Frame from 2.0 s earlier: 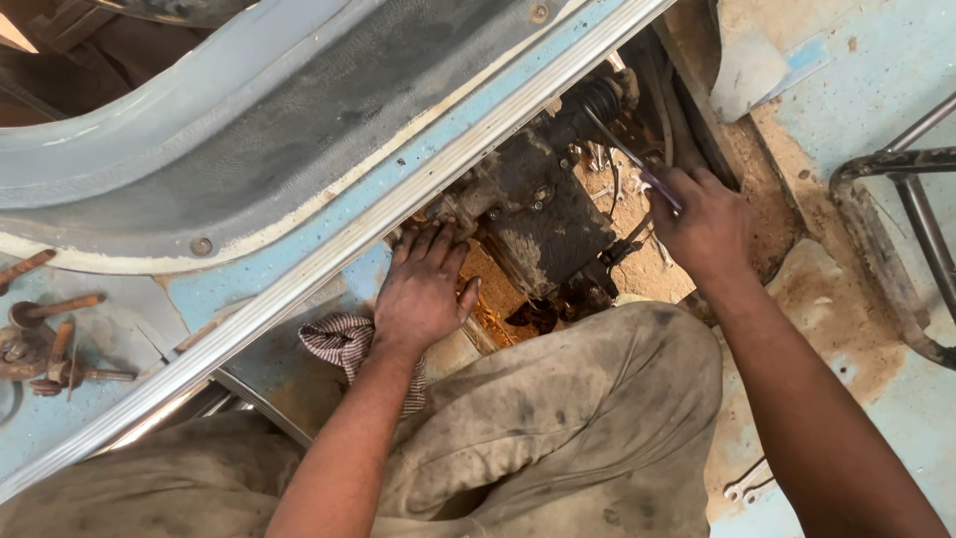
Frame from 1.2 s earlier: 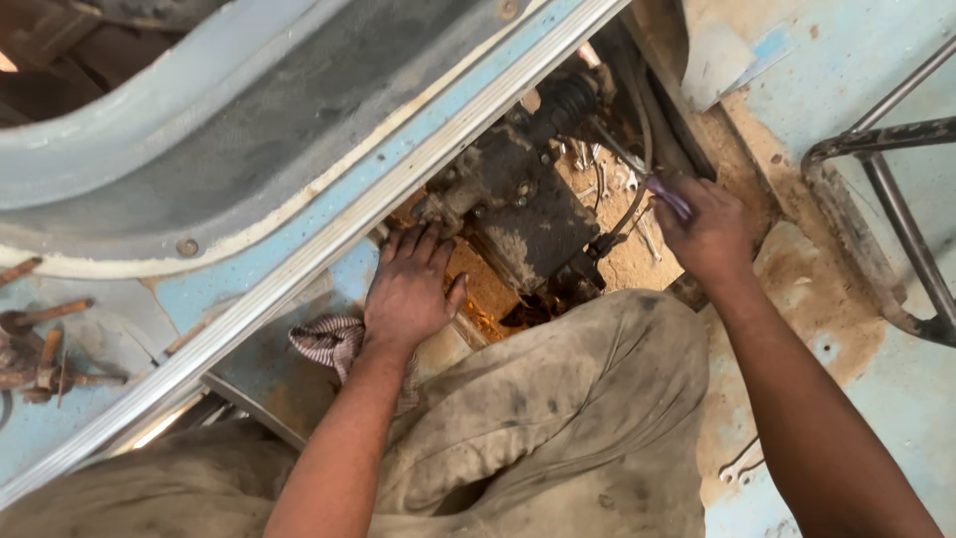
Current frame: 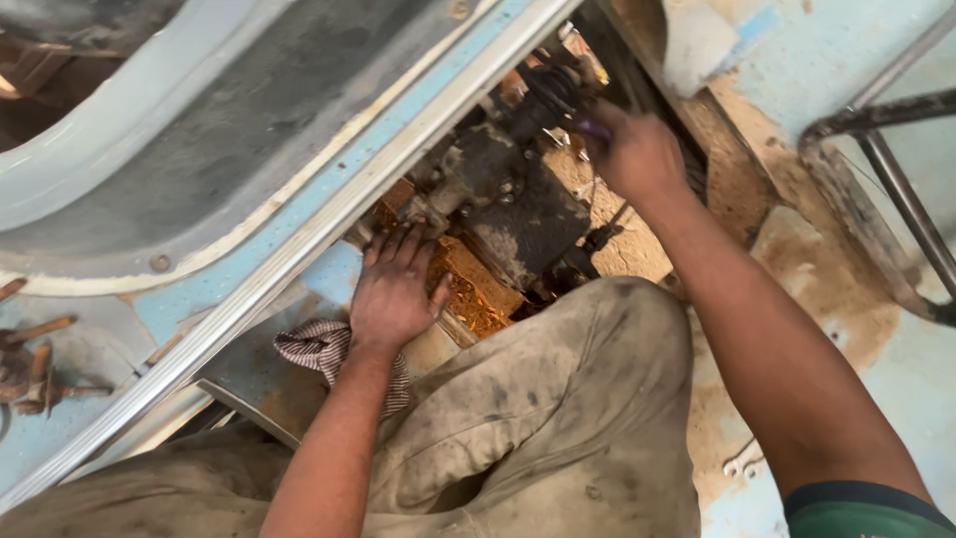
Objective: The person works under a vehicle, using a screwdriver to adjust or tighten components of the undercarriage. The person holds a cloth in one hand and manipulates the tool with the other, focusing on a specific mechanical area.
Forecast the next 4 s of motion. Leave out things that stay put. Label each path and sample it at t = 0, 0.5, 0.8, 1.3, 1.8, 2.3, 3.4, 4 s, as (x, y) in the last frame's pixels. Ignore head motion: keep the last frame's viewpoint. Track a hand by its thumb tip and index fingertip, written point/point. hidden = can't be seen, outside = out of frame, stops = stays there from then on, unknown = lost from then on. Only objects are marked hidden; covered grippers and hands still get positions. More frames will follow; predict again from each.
purple-handled screwdriver: (583, 124) (624, 166) (528, 161) (474, 151) (453, 127) (459, 128) (481, 113) (622, 147)
left hand: (449, 276)/(427, 233) (451, 274)/(427, 236) (464, 261)/(445, 221) (556, 166)/(535, 93) (555, 141)/(522, 104) (560, 151)/(521, 100) (555, 142)/(523, 112) (546, 145)/(517, 116)
right hand: (593, 140)/(588, 125) (631, 176)/(642, 150) (521, 208)/(511, 172) (477, 200)/(467, 176) (461, 174)/(454, 147) (463, 174)/(456, 147) (494, 155)/(486, 126) (644, 175)/(637, 150)

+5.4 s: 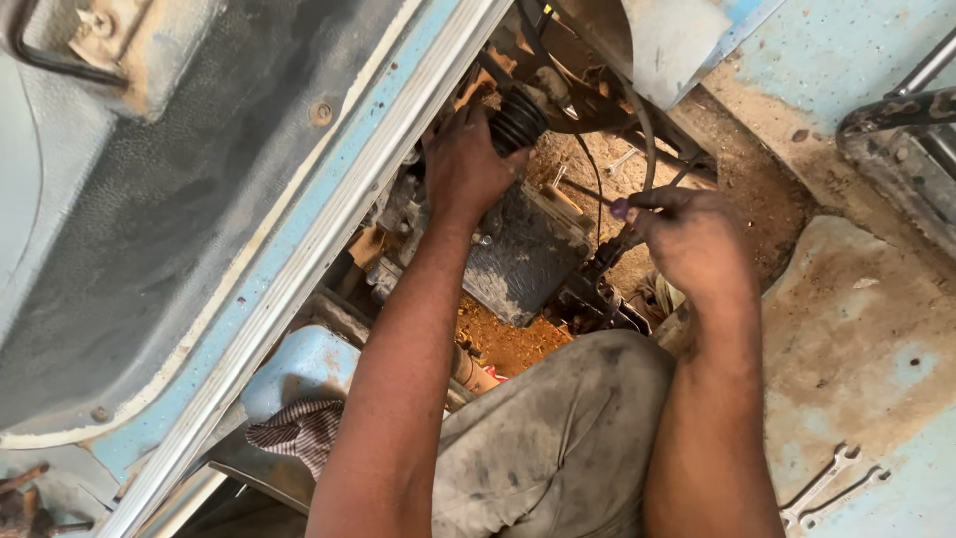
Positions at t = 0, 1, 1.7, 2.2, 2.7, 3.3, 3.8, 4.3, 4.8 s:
purple-handled screwdriver: (617, 208) (579, 179) (603, 201) (588, 194) (590, 191) (568, 195) (614, 146) (618, 171) (604, 163)
left hand: (527, 158)/(488, 118) (532, 158)/(484, 105) (530, 154)/(482, 91) (524, 156)/(481, 102) (526, 161)/(483, 105) (527, 156)/(482, 95) (521, 138)/(471, 79) (414, 374)/(407, 353) (415, 427)/(405, 401)
right hand: (630, 214)/(627, 202) (595, 198)/(583, 174) (616, 214)/(607, 190) (616, 219)/(606, 190) (603, 202)/(598, 180) (575, 202)/(566, 181) (627, 162)/(629, 136) (619, 165)/(629, 152) (608, 164)/(611, 152)

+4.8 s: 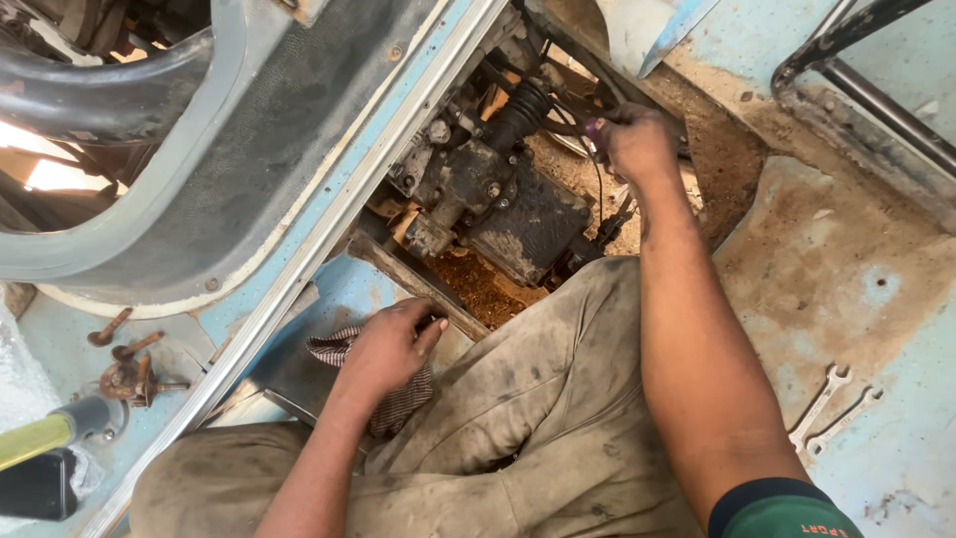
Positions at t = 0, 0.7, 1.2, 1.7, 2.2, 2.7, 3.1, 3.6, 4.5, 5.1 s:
purple-handled screwdriver: (592, 129) (590, 129) (583, 126) (600, 117) (567, 121) (563, 126) (553, 113) (569, 114) (583, 118) (580, 115)
right hand: (595, 126)/(596, 122) (590, 123)/(594, 118) (581, 125)/(586, 125) (597, 118)/(595, 117) (578, 133)/(570, 130) (571, 133)/(567, 119) (571, 138)/(560, 115) (576, 125)/(580, 103) (591, 126)/(589, 113) (597, 122)/(585, 103)

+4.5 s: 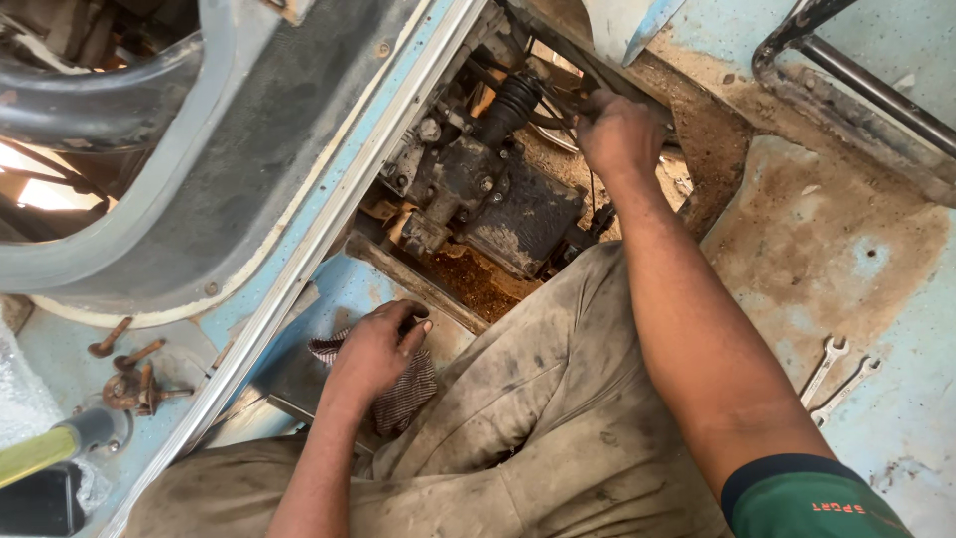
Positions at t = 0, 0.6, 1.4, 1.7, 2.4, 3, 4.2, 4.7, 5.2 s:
purple-handled screwdriver: (575, 112) (571, 110) (574, 114) (572, 120) (564, 118) (554, 98) (508, 124) (487, 92) (486, 71)
left hand: (427, 324)/(417, 310) (433, 316)/(420, 297) (422, 331)/(411, 313) (427, 326)/(416, 308) (441, 329)/(427, 307) (439, 328)/(429, 303) (426, 311)/(417, 293) (435, 297)/(422, 293) (437, 303)/(433, 291)
right hand: (583, 120)/(580, 107) (589, 116)/(576, 98) (585, 133)/(582, 122) (580, 125)/(578, 107) (579, 125)/(577, 109) (556, 85)/(564, 92) (500, 142)/(506, 129) (500, 98)/(493, 84) (532, 23)/(528, 33)

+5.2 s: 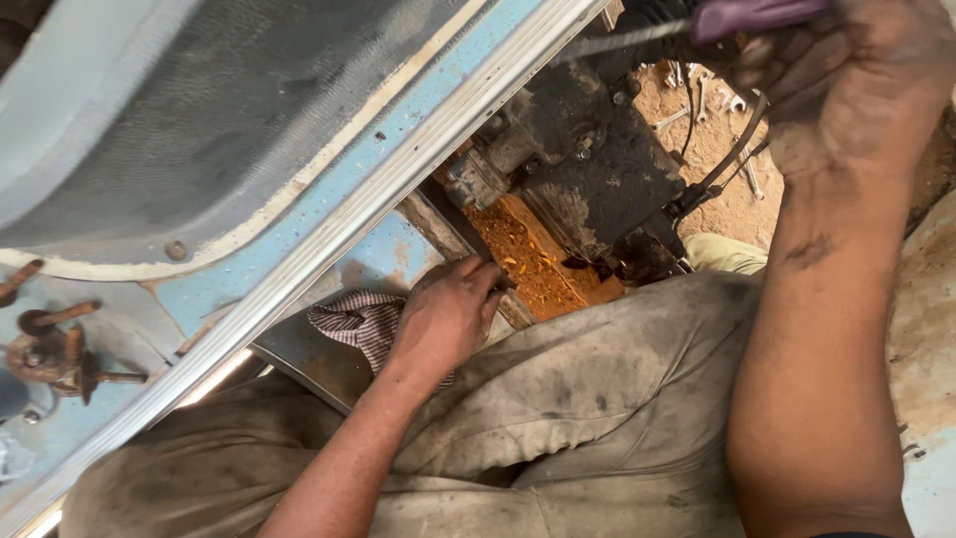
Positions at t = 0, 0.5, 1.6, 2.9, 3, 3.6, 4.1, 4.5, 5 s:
purple-handled screwdriver: (698, 25) (709, 41) (673, 51) (587, 82) (583, 85) (581, 107) (586, 138) (622, 113) (615, 133)
left hand: (499, 298)/(493, 275) (500, 295)/(492, 285) (499, 294)/(491, 284) (511, 295)/(505, 281) (509, 297)/(504, 282) (515, 293)/(507, 283) stops
right hand: outside outside/(812, 0) (805, 2)/(780, 2) (636, 20)/(649, 33) (644, 26)/(651, 33) (618, 46)/(622, 52) (572, 136)/(584, 120) (681, 56)/(684, 48) (657, 76)/(662, 67)

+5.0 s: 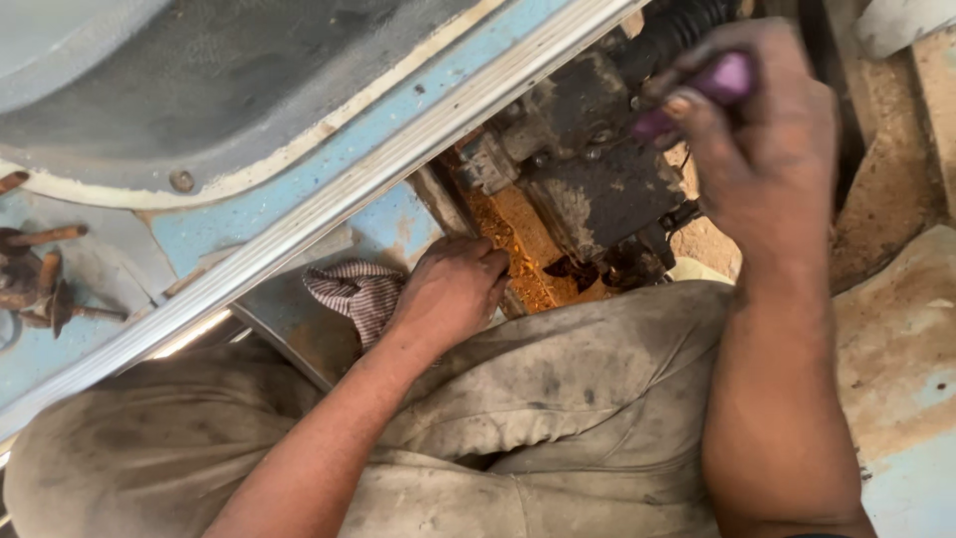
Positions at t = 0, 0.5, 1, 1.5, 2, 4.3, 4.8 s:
purple-handled screwdriver: (647, 127) (654, 117) (671, 123) (658, 84) (674, 81) hidden (643, 112)
left hand: (508, 281)/(498, 270) (505, 280)/(496, 272) (504, 282)/(497, 272) (476, 268)/(503, 239) (71, 434)/(76, 411) outside outside
right hand: (700, 75)/(709, 66) (684, 105)/(712, 82) (673, 75)/(686, 64) (685, 73)/(695, 46) (662, 59)/(669, 41) unknown

